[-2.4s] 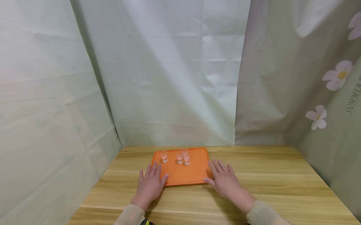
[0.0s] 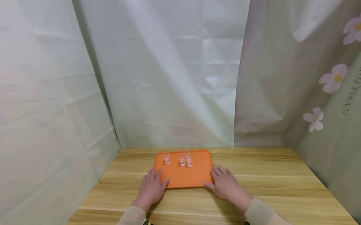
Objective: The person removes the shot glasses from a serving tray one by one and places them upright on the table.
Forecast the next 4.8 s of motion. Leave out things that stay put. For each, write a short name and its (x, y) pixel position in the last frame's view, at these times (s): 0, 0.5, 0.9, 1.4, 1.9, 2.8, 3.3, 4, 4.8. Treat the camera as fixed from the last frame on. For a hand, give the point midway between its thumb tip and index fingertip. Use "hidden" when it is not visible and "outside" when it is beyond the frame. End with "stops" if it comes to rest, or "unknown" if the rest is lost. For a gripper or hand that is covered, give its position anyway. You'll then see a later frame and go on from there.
orange serving tray: (184, 169) (188, 170) (192, 171) (198, 173) (202, 174) stops
clear shot glass: (190, 162) (190, 162) (190, 162) (190, 162) (190, 162) (190, 162) (190, 162) (209, 168) (209, 168)
left hand: (158, 176) (162, 177) (166, 177) (171, 179) (175, 180) (170, 177) (164, 176) unknown

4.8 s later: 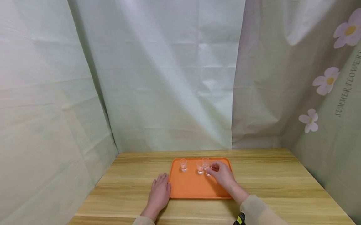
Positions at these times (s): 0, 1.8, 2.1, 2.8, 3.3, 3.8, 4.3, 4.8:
clear shot glass: (208, 170) (252, 170) stops
right hand: (203, 169) (247, 168) (247, 164) (219, 159) (206, 161) (200, 161) (199, 162) (204, 161)

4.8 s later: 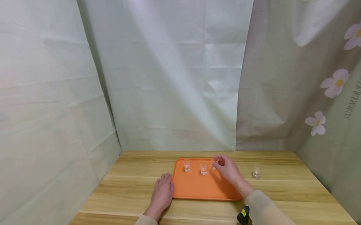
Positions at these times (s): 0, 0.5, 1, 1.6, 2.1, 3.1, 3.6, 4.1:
clear shot glass: (215, 164) (229, 162) (247, 160) (263, 161) (272, 166) (267, 173) stops
right hand: (208, 162) (221, 159) (239, 158) (256, 158) (265, 163) (261, 168) (260, 168) (250, 158)

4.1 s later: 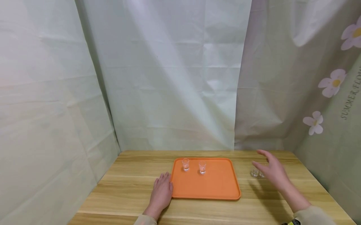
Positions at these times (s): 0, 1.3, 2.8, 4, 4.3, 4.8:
clear shot glass: (202, 169) (202, 169) (205, 170) (244, 174) (250, 177) (256, 179)
right hand: (249, 157) (200, 165) (199, 169) (237, 174) (243, 176) (249, 178)

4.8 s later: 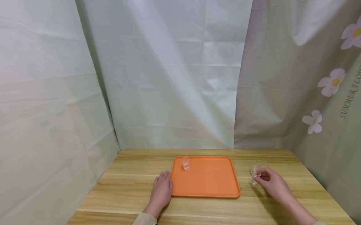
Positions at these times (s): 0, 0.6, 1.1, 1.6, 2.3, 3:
right hand: (249, 177) (251, 178) (252, 175) (243, 163) (211, 161) unknown

